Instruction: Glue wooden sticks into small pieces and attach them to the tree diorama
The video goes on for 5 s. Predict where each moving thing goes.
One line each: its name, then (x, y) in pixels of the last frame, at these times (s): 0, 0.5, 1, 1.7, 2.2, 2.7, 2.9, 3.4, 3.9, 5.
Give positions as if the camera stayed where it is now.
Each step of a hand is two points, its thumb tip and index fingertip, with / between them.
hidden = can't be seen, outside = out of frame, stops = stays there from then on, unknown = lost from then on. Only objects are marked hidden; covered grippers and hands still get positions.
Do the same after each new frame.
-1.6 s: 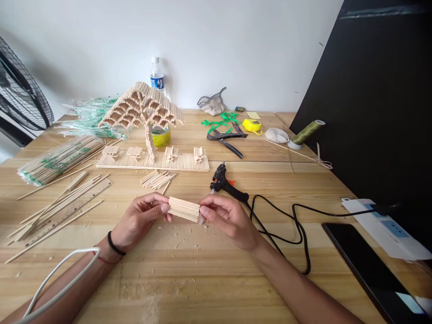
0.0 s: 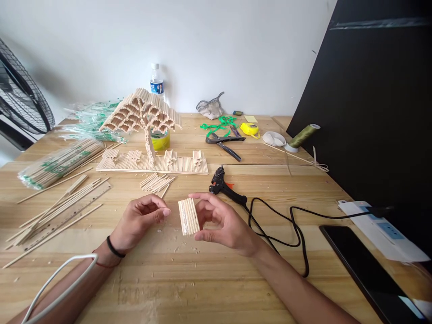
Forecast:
small panel of glued wooden sticks: (188, 217) (188, 214) (189, 215) (180, 219) (172, 209) (169, 208) (168, 208) (170, 212) (167, 209) (166, 207)
black hot glue gun: (221, 184) (221, 184) (221, 184) (221, 184) (220, 181) (209, 196) (205, 195) (202, 196) (201, 198) (202, 203)
left hand: (172, 209)/(165, 213) (171, 210)/(169, 217) (165, 201)/(160, 218) (182, 236)/(183, 205) (176, 227)/(175, 197) (172, 224)/(173, 190) (172, 227)/(176, 192) (172, 233)/(175, 200) (169, 226)/(174, 199) (168, 219)/(173, 200)
right hand: (191, 240)/(187, 197) (191, 236)/(188, 196) (192, 235)/(188, 196) (193, 216)/(194, 191) (230, 195)/(225, 183) (203, 208)/(203, 218) (203, 208)/(198, 221) (200, 205)/(200, 220) (199, 208)/(203, 224) (200, 212)/(205, 227)

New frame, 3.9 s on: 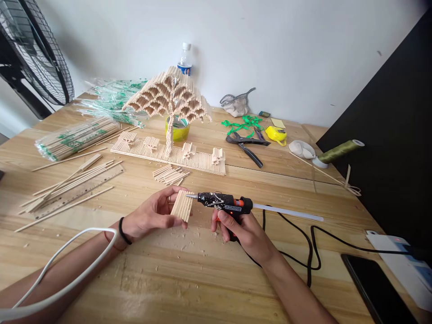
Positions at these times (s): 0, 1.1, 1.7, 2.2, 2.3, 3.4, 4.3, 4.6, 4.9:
black hot glue gun: (225, 202) (228, 210) (228, 208) (230, 215) (231, 215) (230, 205) stops
left hand: (184, 226)/(189, 197) (183, 217)/(189, 197) (183, 216)/(188, 199) (183, 218)/(188, 202) (184, 218)/(189, 201) (184, 221)/(189, 195) (186, 225)/(189, 196) (186, 221)/(188, 193) (185, 230)/(193, 201)
right hand: (217, 212)/(216, 228) (219, 216)/(219, 232) (219, 217)/(221, 234) (221, 226)/(220, 237) (222, 227)/(221, 238) (219, 212)/(221, 224) stops

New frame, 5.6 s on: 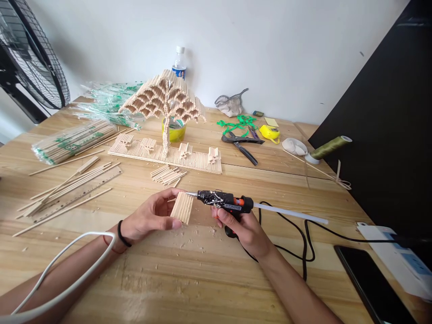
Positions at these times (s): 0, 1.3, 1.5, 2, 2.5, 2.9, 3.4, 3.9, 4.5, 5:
left hand: (181, 226)/(190, 199) (182, 219)/(189, 194) (182, 220)/(188, 195) (181, 218)/(187, 193) (182, 223)/(187, 195) (180, 220)/(189, 196) (180, 216)/(188, 194) (180, 214)/(188, 192) (183, 219)/(187, 194) (182, 215)/(188, 192)
right hand: (217, 209)/(217, 219) (219, 213)/(218, 222) (217, 213)/(218, 223) (221, 211)/(220, 220) (221, 213)/(216, 221) (219, 213)/(219, 224) (222, 216)/(218, 224) (223, 217)/(221, 227) (220, 220)/(219, 228) (222, 217)/(221, 225)

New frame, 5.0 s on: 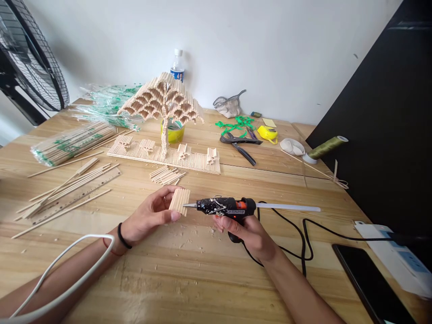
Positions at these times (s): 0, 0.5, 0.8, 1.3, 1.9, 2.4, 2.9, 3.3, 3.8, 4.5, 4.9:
right hand: (220, 217)/(219, 225) (223, 217)/(222, 226) (218, 219)/(215, 228) (217, 209)/(215, 217) (214, 210)/(216, 219) (216, 207)/(216, 216) (217, 213)/(219, 221) (218, 219)/(220, 228) (217, 215)/(216, 223) (215, 214)/(215, 221) (214, 212)/(216, 220)

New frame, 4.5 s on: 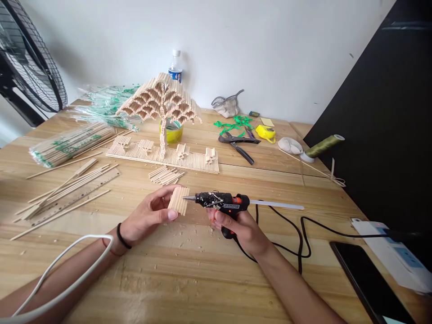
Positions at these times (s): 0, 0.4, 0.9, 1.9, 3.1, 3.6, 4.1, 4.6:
black hot glue gun: (222, 201) (221, 202) (222, 207) (216, 222) (217, 212) (214, 217) (210, 230) (212, 225)
left hand: (177, 215)/(187, 191) (177, 216)/(188, 193) (177, 214)/(186, 198) (174, 209)/(185, 192) (179, 217)/(189, 193) (173, 214)/(186, 192) (174, 214)/(186, 193) (169, 208)/(186, 196)
right hand: (214, 213)/(214, 221) (212, 211)/(214, 219) (212, 220)/(217, 229) (200, 225)/(207, 228) (205, 216)/(218, 221) (202, 224)/(212, 226) (202, 239)/(211, 242) (202, 231)/(210, 236)

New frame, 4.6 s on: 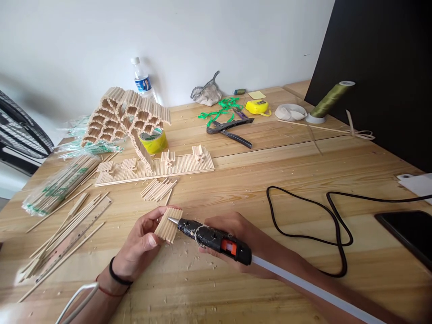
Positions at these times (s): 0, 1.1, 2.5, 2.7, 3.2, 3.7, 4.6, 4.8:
left hand: (152, 239)/(179, 212) (151, 234)/(179, 205) (172, 242)/(180, 201) (171, 244)/(178, 203) (173, 246)/(178, 201) (174, 247)/(179, 203) (175, 244)/(178, 200) (173, 243)/(177, 200)
right hand: (204, 250)/(213, 256) (206, 250)/(217, 257) (207, 244)/(214, 251) (205, 249)/(217, 255) (211, 252)/(221, 258) (208, 249)/(222, 257) (210, 251)/(219, 257) (208, 245)/(221, 250)

